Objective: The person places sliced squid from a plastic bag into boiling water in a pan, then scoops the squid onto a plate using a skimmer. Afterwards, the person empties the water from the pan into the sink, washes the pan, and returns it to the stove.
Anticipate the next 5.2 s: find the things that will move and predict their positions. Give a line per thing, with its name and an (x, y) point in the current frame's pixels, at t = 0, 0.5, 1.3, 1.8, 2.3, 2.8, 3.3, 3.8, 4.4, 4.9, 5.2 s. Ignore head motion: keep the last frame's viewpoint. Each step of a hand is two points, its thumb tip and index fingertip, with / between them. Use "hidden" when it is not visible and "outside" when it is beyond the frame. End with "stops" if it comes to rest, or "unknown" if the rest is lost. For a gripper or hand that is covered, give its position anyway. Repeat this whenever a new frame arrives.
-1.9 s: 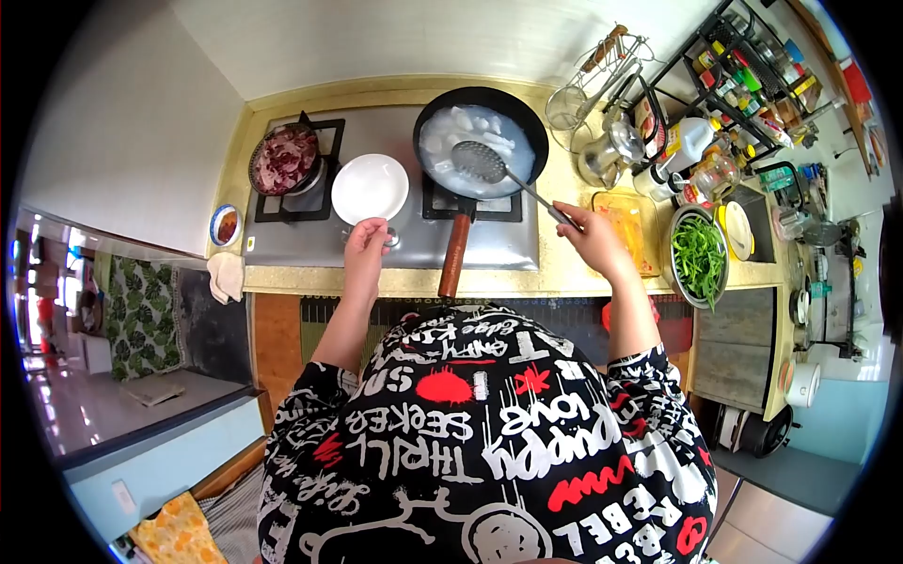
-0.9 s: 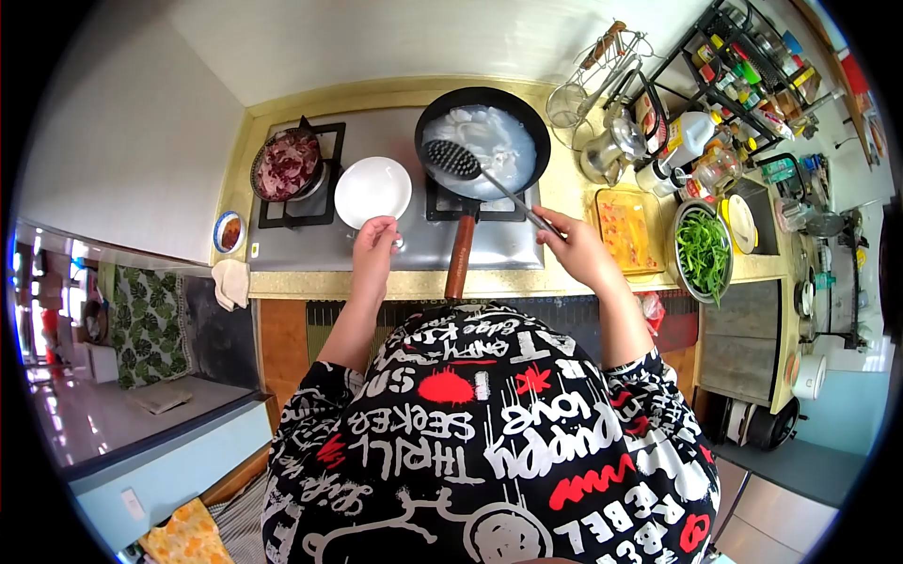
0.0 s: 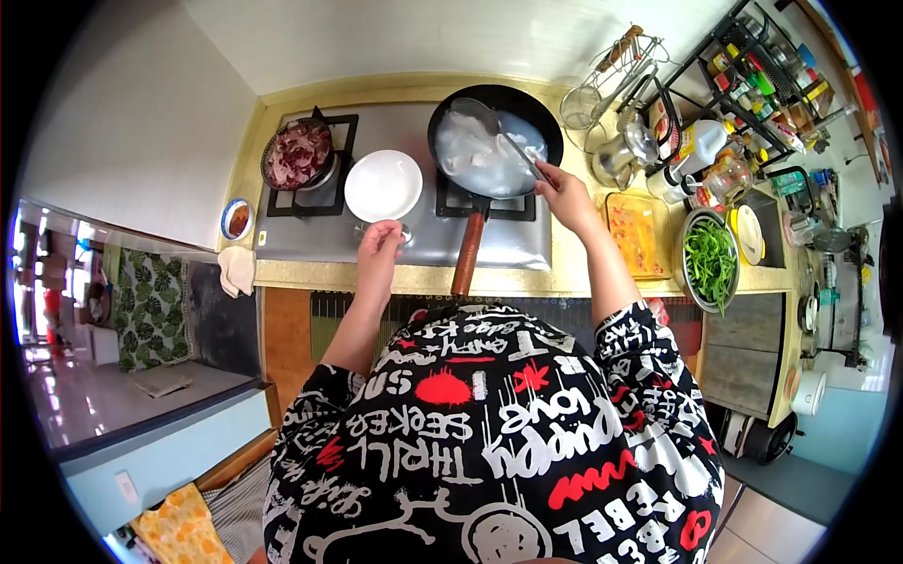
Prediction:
metal skimmer: (498, 133) (505, 171) (554, 128) (557, 125) (550, 137) (527, 121) (489, 140) (520, 109) (532, 161) (548, 175) (523, 154)
white plate: (384, 186) (384, 186) (384, 186) (384, 186) (383, 188) (363, 176) (370, 187) (378, 192) (397, 195) (395, 196) (390, 200)
left hand: (398, 228)/(399, 225) (406, 230)/(406, 226) (399, 246)/(386, 239) (357, 206)/(339, 208) (355, 196)/(352, 192) (344, 204)/(346, 196) (348, 214)/(349, 206) (353, 221)/(355, 212) (367, 219)/(373, 212) (366, 219)/(370, 212) (361, 222)/(363, 216)
right hand: (539, 184)/(540, 164) (565, 226)/(561, 204) (591, 187)/(589, 166) (590, 199)/(593, 178) (571, 201)/(574, 181) (564, 185)/(564, 163) (535, 190)/(533, 173) (563, 163)/(556, 141) (603, 195)/(586, 175) (626, 202)/(605, 183) (588, 191)/(575, 173)

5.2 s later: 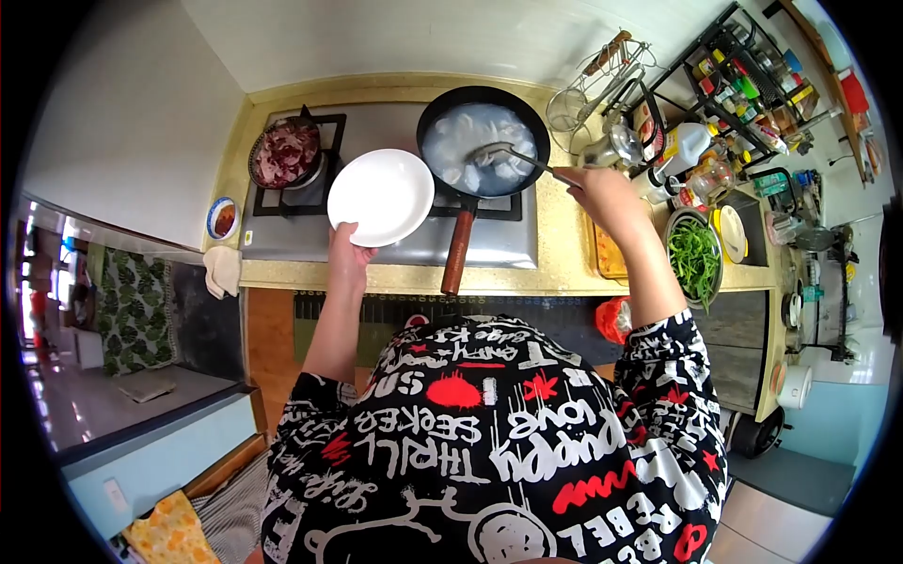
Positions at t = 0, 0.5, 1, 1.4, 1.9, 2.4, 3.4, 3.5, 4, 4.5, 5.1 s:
metal skimmer: (514, 154) (536, 130) (516, 146) (526, 141) (479, 182) (484, 163) (503, 147) (503, 155) (506, 156) (512, 150) (512, 147)
white plate: (381, 197) (380, 200) (374, 194) (368, 197) (366, 200) (370, 194) (393, 172) (393, 171) (392, 166) (390, 157) (392, 158)
sliced squid pieces: (477, 142) (477, 142) (477, 142) (477, 142) (450, 156) (463, 130) (484, 109) (483, 118) (484, 119) (491, 113) (490, 111)
left hand: (352, 220)/(352, 214) (351, 220)/(351, 217) (347, 216)/(349, 213) (340, 219)/(340, 215) (337, 223)/(338, 219) (342, 215)/(343, 214) (367, 193)/(360, 192) (369, 191)/(361, 189) (368, 186)/(360, 184) (367, 178)/(357, 175) (367, 177)/(357, 173)
right hand: (576, 190)/(564, 173) (567, 181)/(568, 164) (549, 201)/(551, 188) (547, 197)/(549, 182) (521, 212)/(511, 208) (532, 206)/(520, 198) (558, 213)/(544, 198) (558, 214)/(545, 199) (560, 214)/(547, 201) stops

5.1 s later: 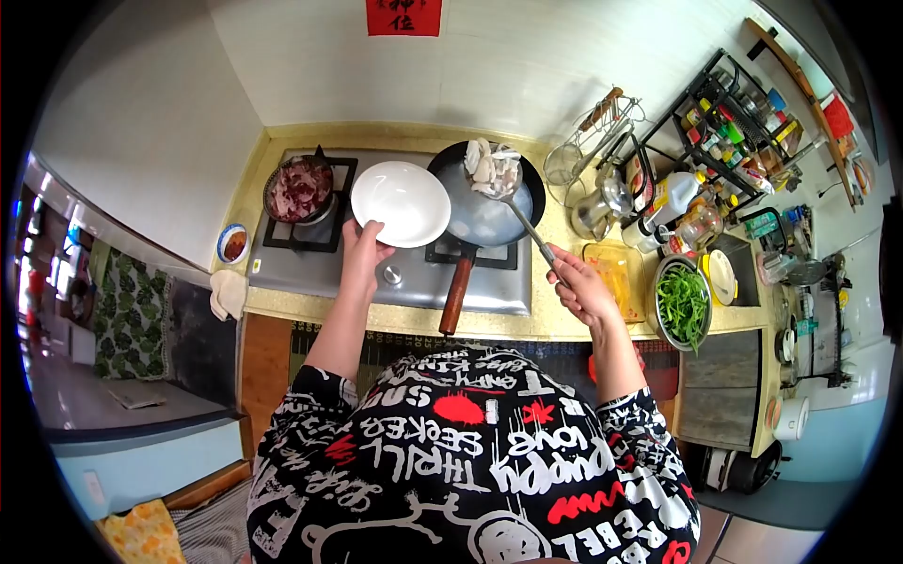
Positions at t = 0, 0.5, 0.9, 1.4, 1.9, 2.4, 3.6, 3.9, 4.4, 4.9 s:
metal skimmer: (509, 200) (514, 203) (508, 213) (482, 203) (538, 185) (530, 214) (490, 202) (506, 197) (496, 215) (498, 202)
white plate: (401, 204) (403, 208) (402, 209) (431, 199) (426, 206) (395, 209) (385, 211) (396, 212) stops
sliced squid pieces: (491, 166) (498, 169) (490, 180) (437, 192) (426, 213) (395, 215) (384, 216) (395, 218) (400, 221) (404, 218)
left hand: (379, 220)/(369, 216) (381, 224)/(370, 221) (381, 223)/(370, 221) (415, 221)/(395, 201) (407, 232)/(398, 214) (377, 235)/(368, 217) (368, 235)/(358, 219) (378, 236)/(369, 218) stops
right hand: (557, 262)/(546, 249) (559, 258)/(550, 244) (553, 266)/(544, 252) (535, 276)/(531, 250) (563, 241)/(565, 220) (569, 250)/(566, 241) (535, 250)/(524, 241) (550, 255)/(540, 243) (539, 266)/(529, 256) (544, 265)/(535, 253)

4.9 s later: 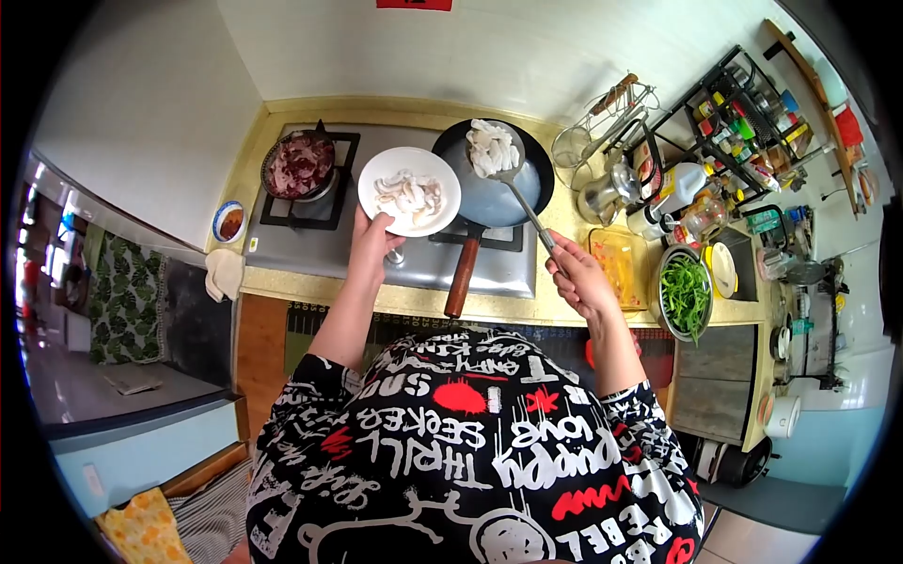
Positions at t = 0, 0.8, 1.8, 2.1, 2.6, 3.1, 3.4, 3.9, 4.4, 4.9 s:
metal skimmer: (511, 182) (490, 188) (545, 186) (516, 206) (482, 200) (513, 190) (507, 192) (517, 186) (523, 195) (506, 164)
white plate: (409, 192) (427, 191) (393, 204) (391, 205) (390, 209) (403, 209) (407, 208) (419, 206) (425, 203) (442, 200)
sliced squid pieces: (409, 196) (425, 193) (393, 206) (390, 207) (390, 212) (403, 212) (407, 211) (421, 209) (426, 206) (442, 201)
left hand: (390, 214)/(379, 195) (410, 211)/(396, 190) (374, 230)/(366, 210) (372, 231)/(363, 211) (371, 237)/(360, 217) (385, 236)/(374, 216) (389, 232)/(377, 212) (399, 229)/(390, 209) (407, 225)/(397, 205) (420, 222)/(411, 201)
right hand: (556, 250)/(546, 236) (548, 263)/(539, 241) (566, 233)/(568, 221) (570, 236)/(563, 229) (538, 237)/(525, 231) (561, 238)/(550, 228) (555, 246)/(545, 234) (559, 251)/(551, 236) (561, 253)/(555, 237) (559, 249)/(555, 225)

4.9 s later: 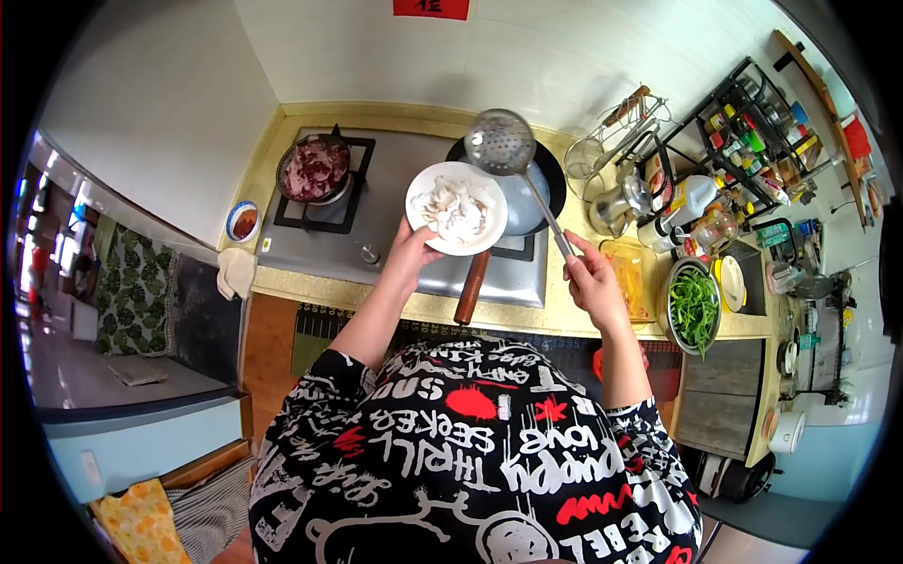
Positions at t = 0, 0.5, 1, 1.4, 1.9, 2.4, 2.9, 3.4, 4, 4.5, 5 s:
metal skimmer: (519, 173) (562, 197) (508, 218) (496, 217) (512, 194) (528, 207) (531, 201) (537, 207) (499, 202) (556, 193) (529, 216)
white plate: (456, 207) (426, 218) (409, 215) (406, 216) (412, 214) (428, 222) (435, 227) (440, 226) (442, 218) (436, 220) (424, 231)
sliced squid pieces: (456, 209) (426, 220) (409, 217) (405, 218) (412, 217) (428, 225) (435, 230) (440, 229) (442, 223) (436, 221) (424, 233)
left hand: (433, 229)/(425, 208) (403, 240)/(397, 219) (388, 242)/(379, 219) (384, 241)/(376, 220) (390, 240)/(383, 219) (407, 244)/(398, 223) (413, 251)/(402, 228) (418, 250)/(408, 227) (424, 241)/(413, 219) (408, 236)/(405, 223) (371, 223)/(392, 222)
right hand: (569, 259)/(566, 235) (584, 247)/(588, 233) (554, 256)/(548, 248) (546, 257)/(534, 251) (565, 258)/(551, 247) (571, 262)/(563, 248) (579, 269)/(569, 254) (583, 267)/(573, 253) (567, 285)/(559, 261) (588, 246)/(591, 231) (589, 239)/(581, 235)

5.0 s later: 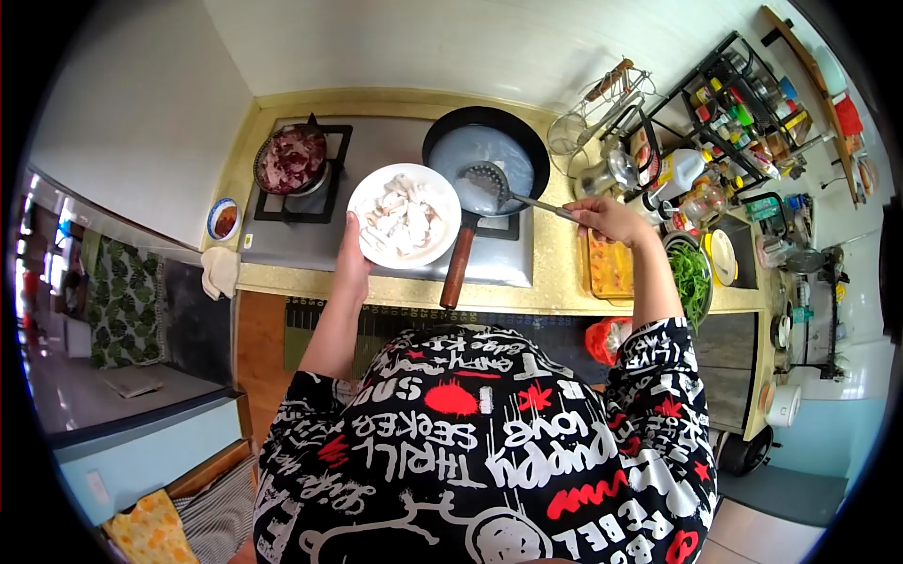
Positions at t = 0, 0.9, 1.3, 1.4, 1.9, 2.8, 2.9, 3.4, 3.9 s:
metal skimmer: (511, 195) (491, 202) (493, 198) (499, 191) (494, 162) (494, 200) (494, 195) (491, 197) (497, 184)
white plate: (404, 216) (391, 215) (389, 210) (390, 209) (416, 202) (387, 209) (387, 209) (390, 209) (395, 209)
sliced squid pieces: (404, 217) (391, 218) (388, 213) (390, 212) (416, 203) (387, 210) (387, 210) (390, 212) (395, 211)
left hand: (348, 211)/(371, 209) (341, 217)/(360, 213) (342, 214)/(359, 212) (345, 212)/(361, 211) (368, 203)/(387, 206) (339, 216)/(356, 213) (339, 215)/(356, 212) (342, 216)/(359, 213) (347, 214)/(365, 212)
right hand: (575, 216)/(566, 212) (550, 263)/(546, 245) (553, 247)/(541, 238) (553, 244)/(542, 234) (558, 243)/(550, 223) (559, 232)/(546, 228) (558, 235)/(545, 229) (548, 246)/(532, 241) (548, 240)/(537, 230)

